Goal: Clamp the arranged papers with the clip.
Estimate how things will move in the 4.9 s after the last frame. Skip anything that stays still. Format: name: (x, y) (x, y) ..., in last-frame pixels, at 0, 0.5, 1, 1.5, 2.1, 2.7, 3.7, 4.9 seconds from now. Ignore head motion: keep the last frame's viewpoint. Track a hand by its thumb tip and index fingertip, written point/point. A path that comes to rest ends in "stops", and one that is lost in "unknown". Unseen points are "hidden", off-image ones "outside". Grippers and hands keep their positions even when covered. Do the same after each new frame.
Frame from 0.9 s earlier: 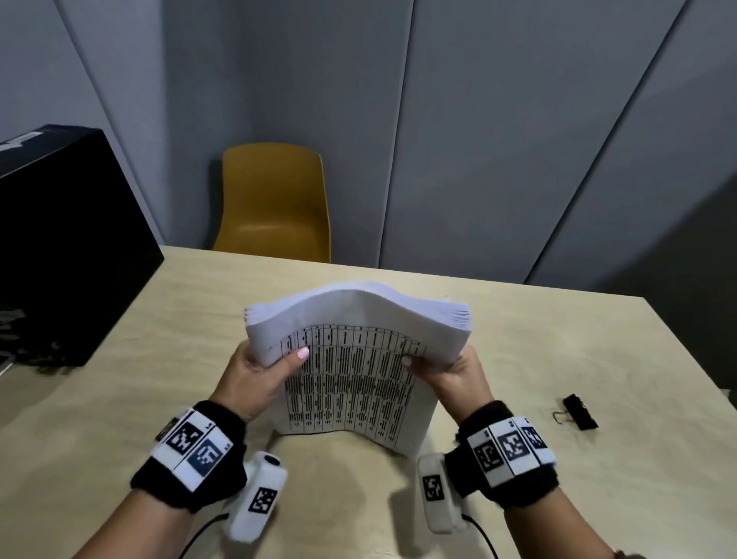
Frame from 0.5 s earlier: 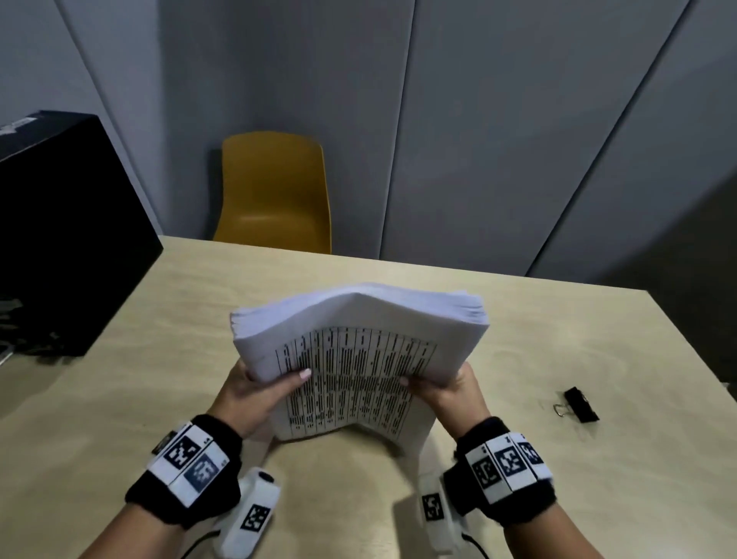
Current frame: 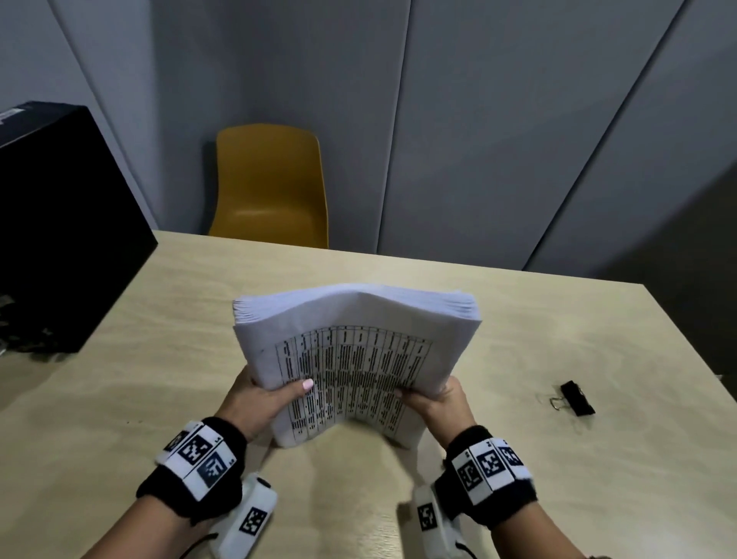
stack of printed papers: (355, 363) (346, 444) (348, 454) (356, 454) (353, 456) (355, 456) (360, 463) (365, 463)
black binder clip: (576, 399) (576, 399) (579, 386) (430, 386) (395, 452) (400, 451) (355, 361) (380, 365)
left hand: (319, 383)/(306, 358) (317, 445)/(307, 422) (316, 455)/(305, 433) (319, 454)/(313, 433) (319, 453)/(312, 437) (320, 454)/(311, 437) (321, 456)/(308, 454) (330, 375)/(343, 366)
right hand: (394, 397)/(394, 384) (438, 410)/(438, 413) (584, 381)/(548, 376) (428, 408)/(434, 429) (389, 436)/(402, 432) (399, 446)/(398, 420) (370, 370)/(346, 332) (359, 398)/(372, 367)

